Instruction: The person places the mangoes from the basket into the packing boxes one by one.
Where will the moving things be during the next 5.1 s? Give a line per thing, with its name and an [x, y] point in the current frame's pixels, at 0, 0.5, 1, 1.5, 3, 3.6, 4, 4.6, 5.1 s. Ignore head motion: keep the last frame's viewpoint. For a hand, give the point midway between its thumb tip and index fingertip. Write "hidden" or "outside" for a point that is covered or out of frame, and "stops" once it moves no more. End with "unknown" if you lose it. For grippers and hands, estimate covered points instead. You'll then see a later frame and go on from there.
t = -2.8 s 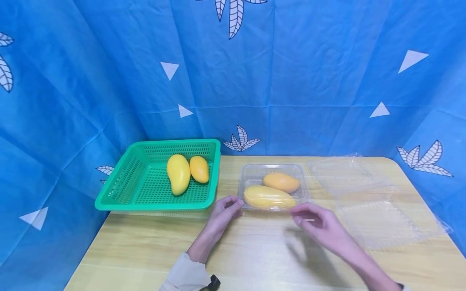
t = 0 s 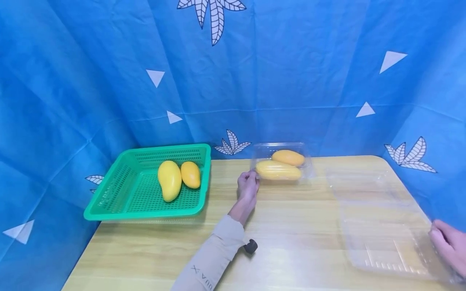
closed clear plastic box of mangoes: [282, 162] [290, 162] [308, 162] [328, 163] [336, 163] stops
clear plastic clamshell box: [379, 222] [380, 234] [372, 242] [365, 249] [290, 234] [274, 222] [266, 207] [260, 198] [259, 196]
left hand: [254, 173] [262, 171] [280, 173] [302, 175] [224, 151] [173, 160] [168, 166] [169, 168] [172, 168]
right hand: [437, 234] [440, 251] unknown

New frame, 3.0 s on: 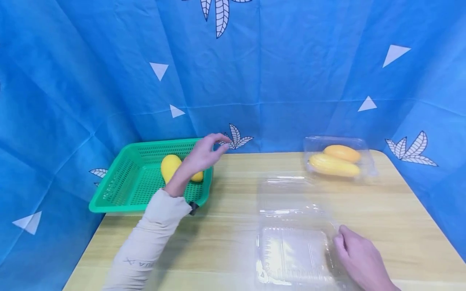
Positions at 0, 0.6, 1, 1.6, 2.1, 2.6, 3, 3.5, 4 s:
clear plastic clamshell box: [293, 226] [277, 215] [269, 200] [263, 192] [261, 190] stops
large yellow mango: [171, 170] [171, 170] [171, 170] [173, 175] [174, 175] [171, 174] [174, 161] [194, 150] [207, 152]
left hand: [227, 145] [177, 154] [171, 160] [173, 162] [175, 162] [175, 166] [180, 156] [193, 139] [197, 139]
right hand: [340, 243] [316, 223] [305, 209] [296, 198] [292, 196] stops

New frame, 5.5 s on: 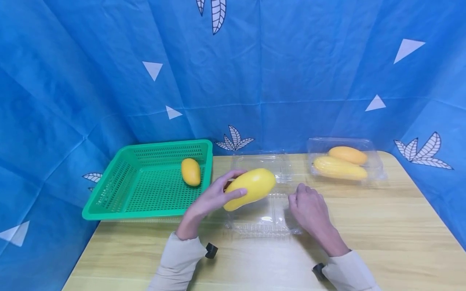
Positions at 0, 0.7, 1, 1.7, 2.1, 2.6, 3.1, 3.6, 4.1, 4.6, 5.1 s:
large yellow mango: [250, 188] [259, 212] [261, 214] [263, 216] stops
left hand: [244, 183] [257, 198] [257, 202] [260, 207] [257, 206] [226, 167] [198, 149] [191, 156] [194, 169] [190, 168] [194, 161]

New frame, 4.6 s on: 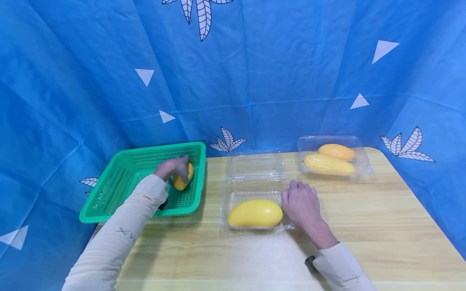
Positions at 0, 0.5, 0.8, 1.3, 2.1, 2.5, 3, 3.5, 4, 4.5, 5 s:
small orange mango: [183, 176] [184, 167] [185, 164] [184, 156] [217, 159] [231, 172] [242, 183] [248, 191] stops
left hand: [185, 170] [188, 163] [186, 158] [187, 149] [220, 157] [234, 171] [240, 180] [246, 187] [243, 191] [241, 193] [232, 179]

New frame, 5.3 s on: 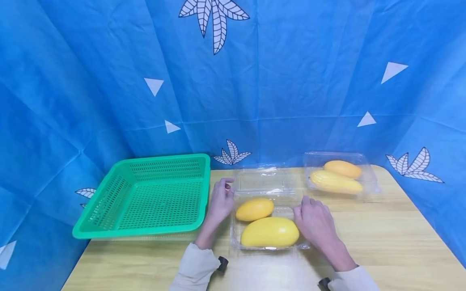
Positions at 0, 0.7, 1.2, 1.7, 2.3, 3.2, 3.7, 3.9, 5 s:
clear plastic clamshell box: [266, 205] [267, 206] [267, 204] [268, 201] [268, 206] [271, 218] stops
left hand: [231, 186] [231, 185] [233, 182] [232, 178] [234, 178] [241, 198] [237, 207] [236, 208] [251, 225]
right hand: [299, 210] [300, 210] [300, 210] [300, 210] [299, 210] [299, 207] [300, 211] [302, 213] [307, 234]

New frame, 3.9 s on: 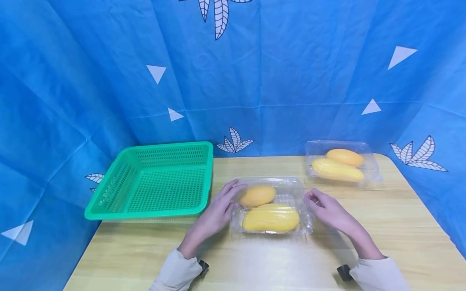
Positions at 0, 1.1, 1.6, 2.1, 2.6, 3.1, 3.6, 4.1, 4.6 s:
clear plastic clamshell box: [271, 207] [270, 206] [270, 206] [270, 206] [269, 205] [266, 198] [265, 190] [268, 187] [270, 185]
large yellow mango: [271, 219] [271, 219] [271, 219] [271, 219] [271, 219] [266, 209] [265, 200] [269, 196] [272, 194]
small orange mango: [258, 196] [258, 196] [258, 196] [258, 196] [258, 196] [252, 188] [252, 181] [255, 178] [258, 176]
left hand: [238, 195] [252, 212] [291, 250] [300, 243] [298, 231] [294, 222] [293, 211] [298, 208] [300, 205]
right hand: [302, 201] [306, 221] [307, 228] [307, 229] [305, 228] [300, 218] [297, 210] [300, 205] [301, 203]

